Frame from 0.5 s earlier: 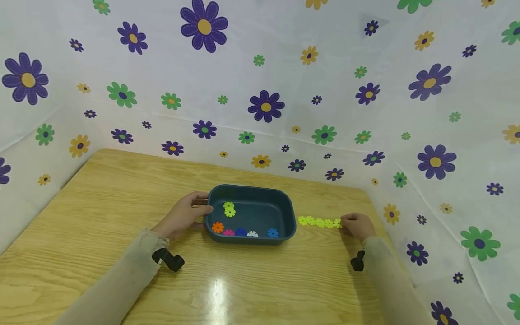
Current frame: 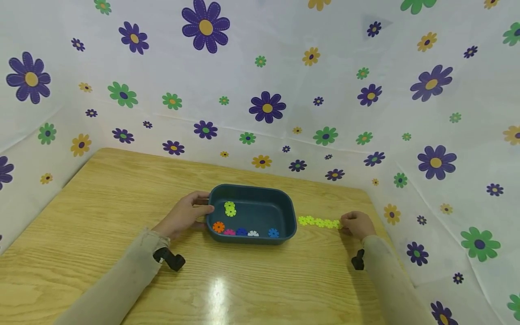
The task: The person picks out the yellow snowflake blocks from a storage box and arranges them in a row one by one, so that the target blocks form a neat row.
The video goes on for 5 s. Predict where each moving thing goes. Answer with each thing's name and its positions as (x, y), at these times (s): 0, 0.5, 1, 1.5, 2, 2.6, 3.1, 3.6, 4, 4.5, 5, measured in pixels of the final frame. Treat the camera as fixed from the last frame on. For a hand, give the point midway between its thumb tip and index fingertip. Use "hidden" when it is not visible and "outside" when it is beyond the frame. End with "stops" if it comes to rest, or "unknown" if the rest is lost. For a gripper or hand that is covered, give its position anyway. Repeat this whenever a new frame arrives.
yellow snowflake block: (230, 206) (230, 206) (230, 206) (228, 206) (231, 211) (231, 212) (257, 206) (341, 214) (346, 224) (346, 226) hidden
right hand: (339, 219) (304, 197) (245, 205) (233, 209) (231, 211) (233, 209) (260, 201) (341, 208) (348, 222) (349, 221) (326, 198)

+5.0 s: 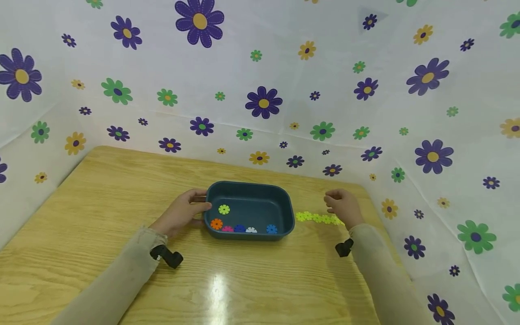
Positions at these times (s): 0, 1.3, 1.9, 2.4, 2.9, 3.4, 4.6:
yellow snowflake block: (223, 209) (223, 209) (224, 209) (223, 211) (223, 212) (255, 199) (355, 220)
right hand: (323, 194) (234, 204) (227, 205) (226, 208) (227, 207) (260, 195) (356, 218)

